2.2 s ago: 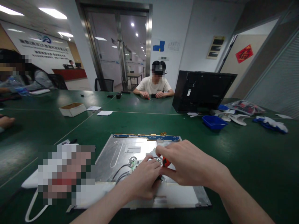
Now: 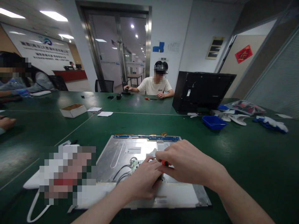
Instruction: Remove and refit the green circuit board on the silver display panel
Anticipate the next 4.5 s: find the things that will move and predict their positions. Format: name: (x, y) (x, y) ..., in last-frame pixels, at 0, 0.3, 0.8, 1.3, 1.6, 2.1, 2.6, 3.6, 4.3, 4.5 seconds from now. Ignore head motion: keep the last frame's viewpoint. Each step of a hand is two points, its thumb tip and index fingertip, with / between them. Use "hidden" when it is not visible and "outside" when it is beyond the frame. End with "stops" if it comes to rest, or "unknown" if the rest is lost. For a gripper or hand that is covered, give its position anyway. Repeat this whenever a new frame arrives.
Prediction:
orange and black screwdriver: (165, 164) (165, 164) (165, 166) (165, 166) (165, 163) (165, 164) (164, 165) (163, 162) (183, 161) (195, 167)
left hand: (160, 183)/(166, 177) (160, 182)/(165, 176) (161, 182)/(165, 177) (161, 183)/(166, 177) (160, 183)/(165, 177) (160, 183)/(166, 176) (161, 183)/(165, 176) (162, 180)/(165, 176) (159, 182)/(161, 181) (159, 182)/(161, 180)
right hand: (163, 167)/(164, 167) (166, 168)/(165, 166) (166, 169)/(166, 167) (166, 170)/(165, 167) (164, 165)/(163, 164) (163, 167)/(163, 163) (165, 168)/(162, 165) (164, 164)/(162, 161) (180, 163)/(179, 154) (188, 167)/(194, 163)

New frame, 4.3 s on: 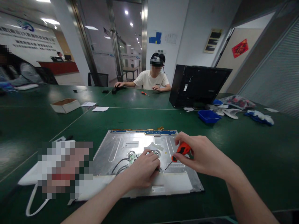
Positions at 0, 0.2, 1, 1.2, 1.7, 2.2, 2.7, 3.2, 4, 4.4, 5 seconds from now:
orange and black screwdriver: (180, 153) (190, 158) (207, 172) (212, 177) (180, 179) (180, 186) (207, 173) (207, 159) (221, 142) (214, 146) (235, 158)
silver display panel: (140, 162) (140, 162) (140, 162) (140, 162) (140, 162) (142, 164) (166, 166) (188, 163) (212, 154) (218, 152) (222, 151)
left hand: (156, 173)/(158, 172) (157, 173)/(159, 172) (157, 175)/(159, 173) (158, 173)/(159, 166) (112, 180)/(117, 163) (107, 192)/(111, 169) (137, 200)/(140, 170) (171, 204)/(165, 168) (212, 184)/(195, 159) (218, 180)/(202, 158) (212, 171)/(206, 157)
right hand: (176, 155)/(176, 147) (184, 158)/(190, 154) (201, 165)/(202, 169) (203, 162)/(207, 173) (173, 174)/(170, 171) (175, 185)/(170, 169) (198, 169)/(196, 165) (201, 156)/(199, 156) (214, 141)/(215, 143) (208, 147)/(209, 148) (226, 158)/(224, 159)

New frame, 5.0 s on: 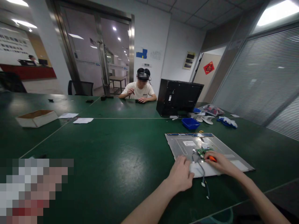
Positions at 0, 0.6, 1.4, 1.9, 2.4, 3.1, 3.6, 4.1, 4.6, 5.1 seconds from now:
orange and black screwdriver: (213, 159) (209, 157) (202, 157) (205, 158) (208, 159) (135, 223) outside (171, 185) (166, 171) (161, 162)
silver display panel: (202, 154) (202, 153) (220, 150) (223, 150) (226, 150) (155, 184) (135, 188) (128, 186) stops
left hand: (196, 174)/(190, 162) (193, 174)/(177, 155) (187, 187)/(184, 169) (150, 220)/(152, 195) (149, 218)/(152, 195) (137, 167)/(138, 156) (119, 169)/(123, 159) (113, 164)/(118, 158) (104, 187)/(108, 189) (107, 192)/(114, 192)
right hand: (206, 160)/(205, 161) (204, 158)/(203, 159) (198, 156)/(202, 162) unknown

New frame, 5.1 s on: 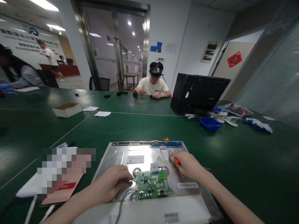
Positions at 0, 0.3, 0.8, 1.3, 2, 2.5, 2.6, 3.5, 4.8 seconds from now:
orange and black screwdriver: (178, 162) (175, 164) (176, 163) (175, 163) (143, 158) (152, 161) (155, 165) (180, 187) (179, 184)
left hand: (127, 183)/(133, 184) (129, 184)/(134, 185) (130, 183)/(133, 187) (132, 163)/(134, 166) (120, 169)/(123, 171) (121, 185)/(126, 187) (123, 191)/(127, 191) (132, 175)/(135, 179) (133, 159)/(134, 160)
right hand: (177, 163)/(170, 158) (175, 163)/(171, 163) (176, 164)/(172, 164) (175, 162)/(172, 163) (145, 160)/(142, 160) (149, 163)/(145, 162) (151, 167)/(148, 167) (172, 188)/(167, 184) (171, 190)/(168, 181)

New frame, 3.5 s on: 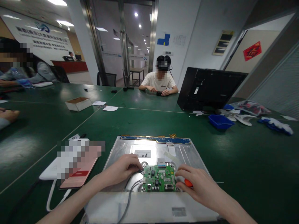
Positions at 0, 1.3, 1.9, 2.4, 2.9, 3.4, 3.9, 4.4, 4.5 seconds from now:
orange and black screwdriver: (188, 183) (186, 180) (179, 191) (182, 175) (182, 187) (182, 189) (193, 192) (195, 186) (195, 182)
silver display panel: (153, 175) (153, 175) (153, 175) (153, 175) (153, 175) (153, 175) (153, 175) (156, 170) (157, 169)
green circuit board: (159, 178) (159, 179) (159, 179) (159, 172) (160, 181) (161, 181) (164, 176) stops
left hand: (140, 167)/(143, 172) (140, 153)/(141, 154) (142, 185)/(145, 176) (144, 172)/(145, 168) (141, 191)/(145, 176) (142, 189)/(145, 181) (134, 186)/(139, 165) unknown
right hand: (179, 183)/(174, 179) (178, 185)/(175, 176) (172, 188)/(169, 181) (172, 170)/(171, 175) (173, 187)/(172, 184) (175, 188)/(172, 183) (183, 189)/(180, 179) (187, 180)/(183, 169) (188, 178)/(184, 167)

